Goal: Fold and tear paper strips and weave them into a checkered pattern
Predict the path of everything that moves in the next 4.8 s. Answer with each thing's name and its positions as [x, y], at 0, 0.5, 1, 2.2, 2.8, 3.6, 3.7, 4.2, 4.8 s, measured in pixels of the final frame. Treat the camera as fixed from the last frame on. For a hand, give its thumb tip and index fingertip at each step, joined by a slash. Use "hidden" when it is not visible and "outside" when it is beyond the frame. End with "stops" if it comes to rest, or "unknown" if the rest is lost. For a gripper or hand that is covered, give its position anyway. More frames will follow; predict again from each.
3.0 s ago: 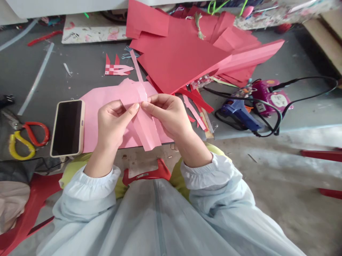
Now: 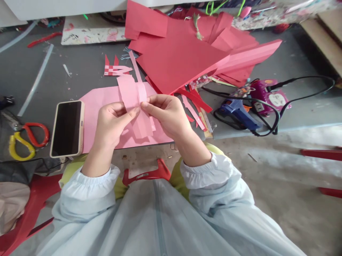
wide pink paper strip: [137, 107] [136, 106] [133, 106] [125, 105] [123, 105] [121, 99] [120, 99] [116, 97] [148, 144]
left hand: [140, 106]/[130, 116] [139, 106]/[135, 112] [141, 110]/[133, 115] [135, 110]/[129, 113] [135, 109]/[128, 114] [131, 111]/[122, 117] [129, 112]/[123, 114] [126, 104]/[121, 108] [130, 136]/[129, 142]
right hand: [138, 103]/[142, 107] [136, 106]/[142, 108] [135, 109]/[140, 110] [130, 107]/[133, 111] [128, 109]/[132, 114] [128, 106]/[133, 111] [128, 105]/[133, 111] [127, 117]/[134, 111] [143, 126]/[153, 132]

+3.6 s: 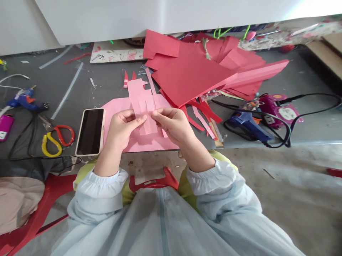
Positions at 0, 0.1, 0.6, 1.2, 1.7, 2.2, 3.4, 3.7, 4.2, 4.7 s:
wide pink paper strip: [143, 107] [143, 107] [141, 105] [171, 144] [163, 153] [155, 148] [149, 140] [152, 139] stops
narrow pink paper strip: hidden hidden hidden hidden [148, 157] [143, 151] [140, 142] [143, 141] stops
left hand: [151, 117]/[142, 122] [150, 118]/[143, 119] [149, 111]/[142, 114] [158, 135]/[155, 141] [147, 132]/[140, 132] [138, 126]/[135, 125] [138, 117]/[137, 120] [140, 117]/[139, 118] [139, 114]/[136, 116] [140, 117]/[136, 116]
right hand: [150, 113]/[151, 117] [151, 112]/[152, 117] [151, 121]/[154, 117] [168, 129]/[174, 135] [146, 138]/[151, 133] [131, 130]/[141, 125] [135, 117]/[138, 120] [137, 120]/[140, 117] [132, 116]/[140, 115] [134, 117]/[144, 120]

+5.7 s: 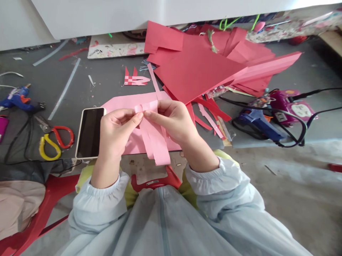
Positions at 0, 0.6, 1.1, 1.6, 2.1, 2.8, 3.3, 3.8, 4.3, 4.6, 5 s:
wide pink paper strip: [157, 135] [148, 136] [146, 134] [148, 131] [147, 131] [147, 130] [149, 126] [154, 119] [188, 105] [195, 85] [218, 56]
narrow pink paper strip: [147, 139] [133, 138] [130, 137] [134, 131] [133, 130] [134, 131] [136, 129] [135, 126] [131, 142] [132, 141] [133, 135]
left hand: [146, 114]/[141, 113] [141, 117]/[137, 118] [139, 115]/[134, 117] [138, 115]/[134, 118] [141, 112]/[134, 118] [140, 119]/[134, 119] [140, 117]/[134, 116] [136, 114]/[132, 117] [130, 119]/[127, 124] [124, 117]/[123, 121] [124, 115]/[123, 119]
right hand: [140, 116]/[145, 117] [138, 112]/[145, 120] [133, 114]/[140, 118] [133, 117]/[143, 121] [134, 117]/[145, 122] [132, 120]/[146, 124] [135, 118]/[148, 123] [142, 110]/[152, 116] [189, 86]/[194, 90] [224, 69]/[227, 75] [276, 54]/[275, 59]

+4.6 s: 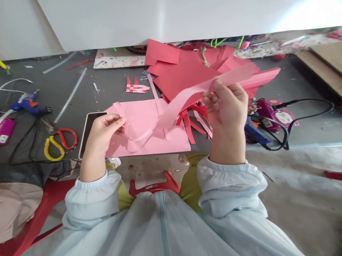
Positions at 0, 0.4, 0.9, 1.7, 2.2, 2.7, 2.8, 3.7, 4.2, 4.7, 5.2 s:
wide pink paper strip: [190, 94] [208, 71] [205, 75] [223, 70] [212, 84] [170, 139] [168, 143] [132, 118] [122, 115] [119, 113] [132, 105]
narrow pink paper strip: [134, 141] [135, 136] [147, 111] [164, 116] [176, 122] stops
left hand: [127, 121]/[126, 124] [127, 119]/[126, 122] [157, 121]/[155, 119] [163, 137]/[168, 134] [147, 124]/[159, 121] [155, 120]/[157, 117] [157, 122]/[154, 122] [93, 97]/[90, 110] [61, 101]/[60, 109] [56, 103]/[56, 107] [75, 104]/[68, 106]
right hand: [214, 81]/[217, 86] [254, 70]/[254, 74] [246, 72]/[237, 75] [270, 71]/[273, 71] [241, 75]/[238, 83] [159, 130]/[172, 134] [155, 135]/[172, 137] [166, 142]/[168, 135] [172, 136]/[171, 127] [174, 132]/[174, 120] [186, 111]/[187, 106]

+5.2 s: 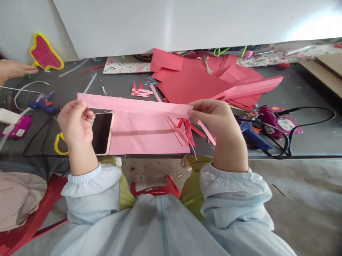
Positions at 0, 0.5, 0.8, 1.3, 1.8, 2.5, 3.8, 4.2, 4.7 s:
wide pink paper strip: [136, 106] [144, 107] [148, 112] [160, 130] [165, 134] [168, 132] [160, 128] stops
left hand: [86, 104]/[80, 105] [97, 107]/[89, 104] [100, 107]/[96, 107] [115, 128]/[114, 127] [118, 145]/[120, 147] [117, 146]/[119, 149] [110, 130]/[103, 129] stops
right hand: [186, 113]/[187, 109] [193, 112]/[194, 109] [196, 116]/[199, 115] [211, 121]/[205, 123] [215, 128]/[207, 132] [222, 128]/[213, 130] [215, 119]/[217, 113] stops

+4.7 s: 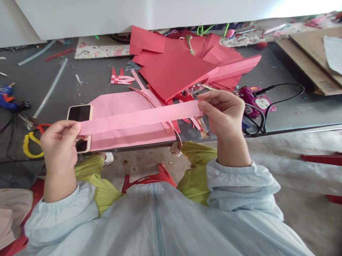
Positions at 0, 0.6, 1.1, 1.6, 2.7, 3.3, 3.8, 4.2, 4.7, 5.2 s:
wide pink paper strip: [141, 118] [140, 118] [138, 115] [139, 113] [133, 107] [144, 172] [145, 141] [144, 143] [138, 136] [138, 136]
left hand: [84, 125]/[77, 124] [84, 125]/[77, 123] [79, 120]/[75, 119] [74, 118]/[80, 120] [75, 113]/[68, 113] [115, 120]/[111, 116] [135, 119]/[133, 120] stops
right hand: [196, 104]/[197, 98] [194, 104]/[196, 102] [190, 103]/[192, 100] [190, 103]/[193, 99] [188, 103]/[193, 99] [148, 127]/[151, 127] [134, 120]/[136, 116] [130, 124]/[135, 121] stops

